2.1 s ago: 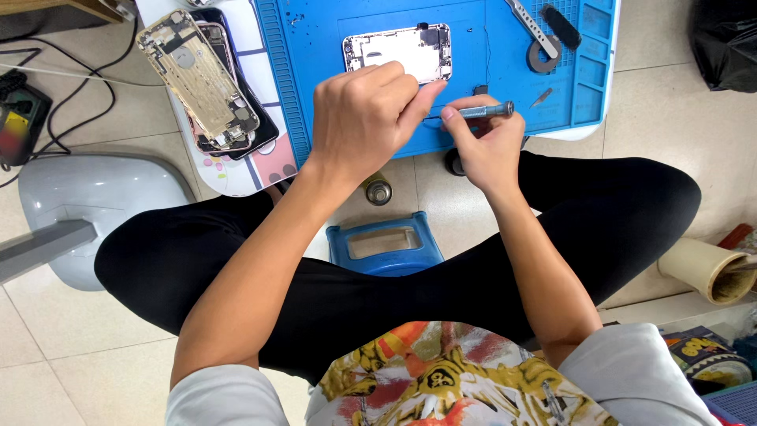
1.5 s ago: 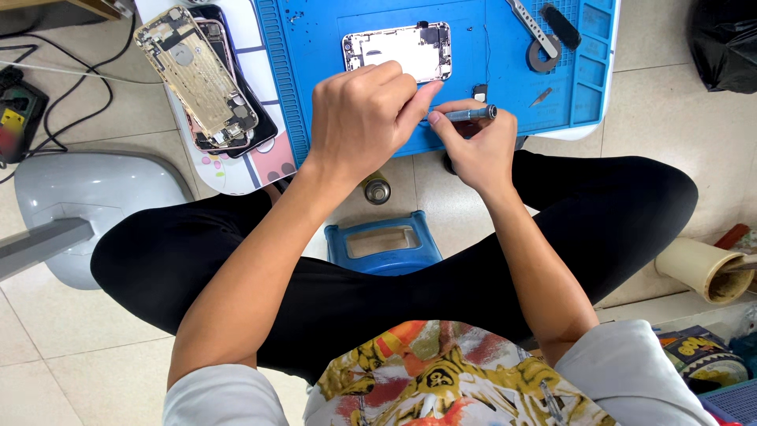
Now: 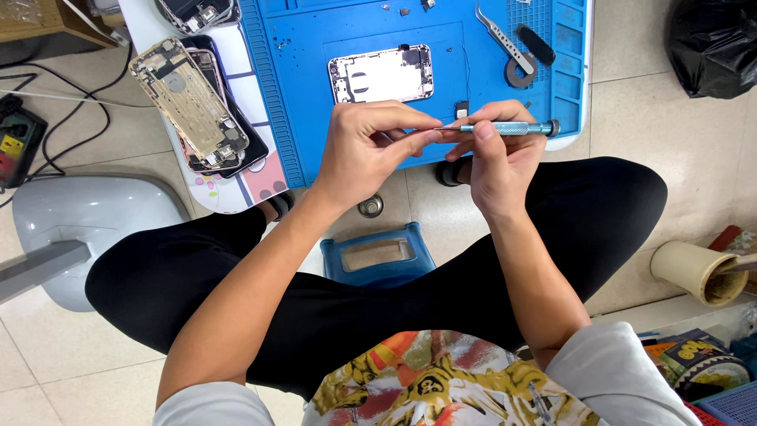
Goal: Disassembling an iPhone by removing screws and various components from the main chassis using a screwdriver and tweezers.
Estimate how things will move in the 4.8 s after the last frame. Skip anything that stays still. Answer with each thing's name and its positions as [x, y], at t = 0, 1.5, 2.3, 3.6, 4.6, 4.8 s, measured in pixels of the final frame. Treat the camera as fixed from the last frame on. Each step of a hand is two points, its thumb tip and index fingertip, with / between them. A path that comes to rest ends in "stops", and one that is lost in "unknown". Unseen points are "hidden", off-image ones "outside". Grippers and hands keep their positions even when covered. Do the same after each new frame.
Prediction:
light blue precision screwdriver: [503, 128] [504, 127] [514, 122] [469, 46] [457, 42] [453, 37]
left hand: [436, 132]/[445, 123] [440, 137]/[441, 126] [446, 142]/[440, 109] [419, 105]/[428, 81] [413, 96]/[427, 83] [402, 101]/[426, 84]
right hand: [481, 121]/[476, 120] [480, 119]/[476, 120] [493, 115]/[488, 114] [443, 46]/[449, 52] [434, 49]/[434, 49] [432, 53]/[447, 22]

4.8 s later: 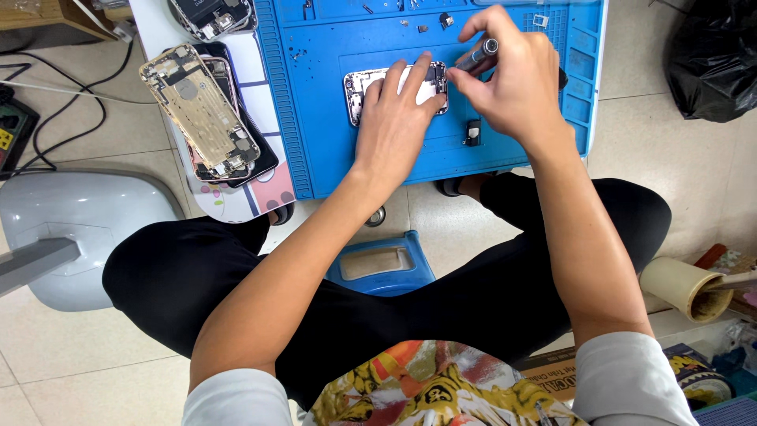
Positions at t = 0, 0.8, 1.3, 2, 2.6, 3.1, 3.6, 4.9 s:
right hand: [450, 70]/[467, 42] [463, 43]/[474, 40] [468, 44]/[479, 41] [451, 60]/[481, 59] [460, 67]/[495, 61] [450, 68]/[468, 51] [462, 62]/[462, 47] [461, 71]/[479, 58]

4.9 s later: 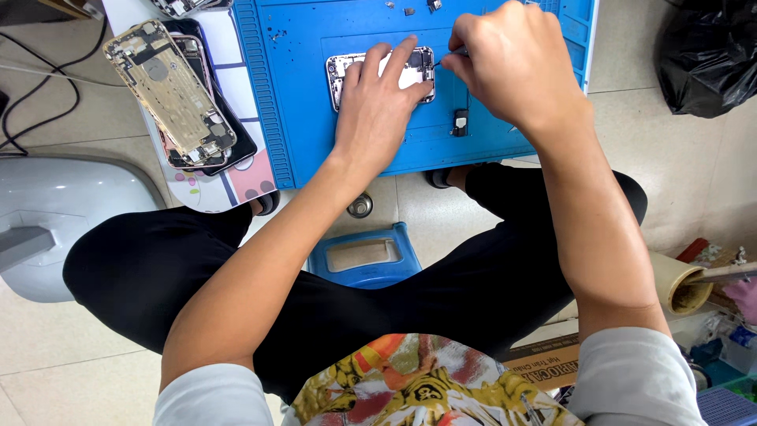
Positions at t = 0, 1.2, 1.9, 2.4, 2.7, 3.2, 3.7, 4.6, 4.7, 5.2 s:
light blue precision screwdriver: [460, 53] [456, 58] [455, 62] [457, 59] [456, 59] [502, 45] [515, 44] [583, 28] [565, 31] [539, 36]
left hand: [399, 100]/[429, 84] [399, 100]/[429, 86] [399, 100]/[429, 87] [398, 104]/[430, 88] [396, 103]/[429, 87] [411, 106]/[424, 61] [409, 103]/[430, 68] [377, 131]/[373, 147] stops
right hand: [449, 58]/[467, 45] [452, 64]/[465, 45] [455, 68]/[455, 40] [445, 62]/[461, 51] [449, 62]/[462, 54] [479, 43]/[490, 37] [490, 41]/[504, 32] [610, 24]/[531, 67] [594, 29]/[522, 45] [559, 18]/[505, 31]

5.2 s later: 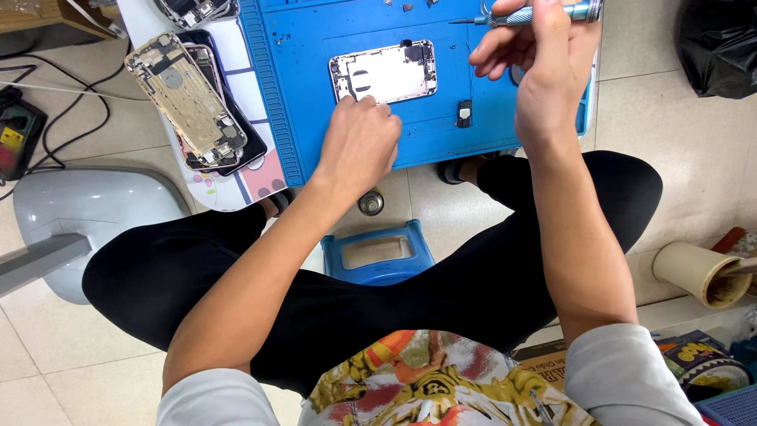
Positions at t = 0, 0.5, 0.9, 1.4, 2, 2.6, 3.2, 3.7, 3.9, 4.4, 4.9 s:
light blue precision screwdriver: [530, 17] [522, 21] [525, 21] [522, 15] [530, 6] [491, 50] [477, 55] [471, 59] [471, 60] [474, 55] [494, 39]
left hand: [383, 131]/[379, 146] [379, 130]/[380, 148] [376, 130]/[383, 145] [402, 92]/[404, 122] [381, 34]/[399, 56] [387, 43]/[411, 61] [388, 47]/[416, 65] [390, 50]/[415, 68] [391, 51]/[415, 67] [386, 46]/[416, 63] [387, 53]/[410, 63]
right hand: outside/[497, 16] [534, 2]/[487, 19] [540, 3]/[487, 17] [552, 1]/[489, 10] [499, 9]/[485, 17] [454, 43]/[450, 45] [443, 49]/[440, 46] [436, 50]/[436, 49] [434, 50]/[437, 49] [438, 48]/[438, 47] [456, 33]/[458, 35]

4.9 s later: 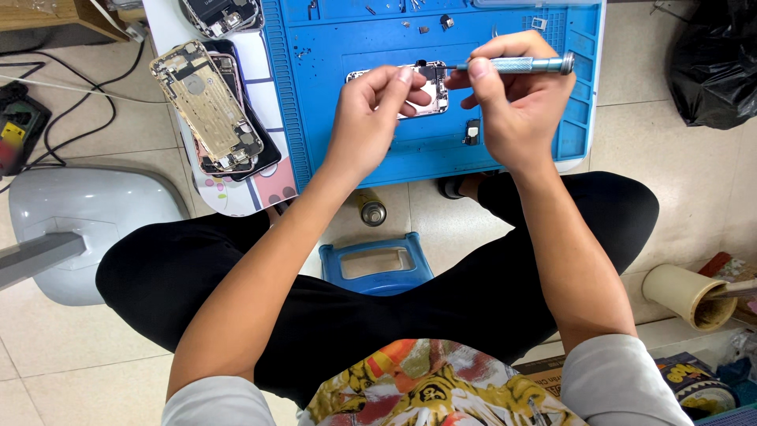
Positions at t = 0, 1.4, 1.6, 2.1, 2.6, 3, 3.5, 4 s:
light blue precision screwdriver: [511, 65] [485, 78] [484, 78] [482, 78] [480, 74] [480, 77] stops
left hand: [408, 72]/[427, 83] [431, 103]/[429, 85] stops
right hand: [476, 58]/[477, 59] [460, 78]/[464, 81] [458, 80]/[462, 82] [458, 80]/[463, 82] [453, 79]/[464, 71] [462, 72]/[477, 72] [469, 80]/[477, 77] [454, 75]/[468, 63]

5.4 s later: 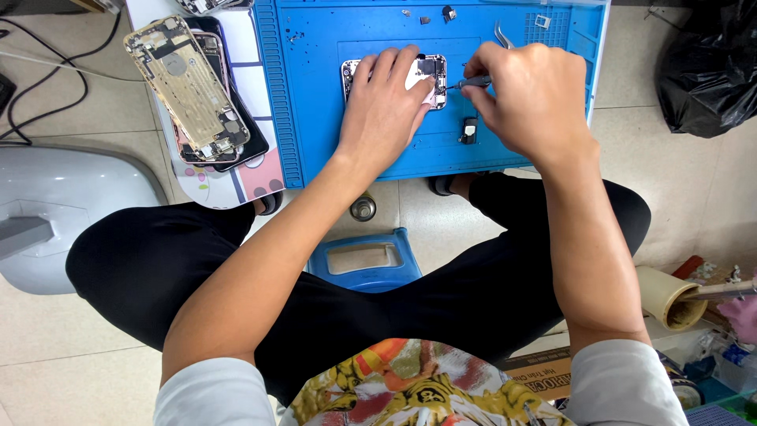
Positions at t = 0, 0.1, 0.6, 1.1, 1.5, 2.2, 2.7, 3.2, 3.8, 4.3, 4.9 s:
light blue precision screwdriver: [483, 80] [482, 80] [483, 78] [476, 75] [478, 79] [477, 81] [472, 83] [479, 81] [589, 51] [523, 107] [498, 86]
rose gold iPhone chassis: [394, 85] [394, 84] [395, 84] [394, 84] [396, 85] [394, 85] [395, 85] [394, 85] [421, 89] [403, 111] [397, 159]
left hand: [427, 100]/[427, 80] [427, 100]/[428, 78] [429, 99]/[429, 77] [428, 100]/[428, 79] [427, 101]/[430, 80] [426, 102]/[429, 79] [426, 101]/[429, 80] [425, 111]/[430, 79] [455, 109]/[446, 63] [463, 137]/[420, 62] [420, 125]/[415, 53]
right hand: [470, 87]/[479, 74] [459, 86]/[488, 77] [460, 85]/[489, 74] [455, 79]/[487, 72] [462, 86]/[478, 73] [459, 85]/[476, 77] [462, 87]/[468, 79] [460, 85]/[472, 78] [560, 30]/[559, 40] [485, 109]/[463, 91] [460, 91]/[449, 131]

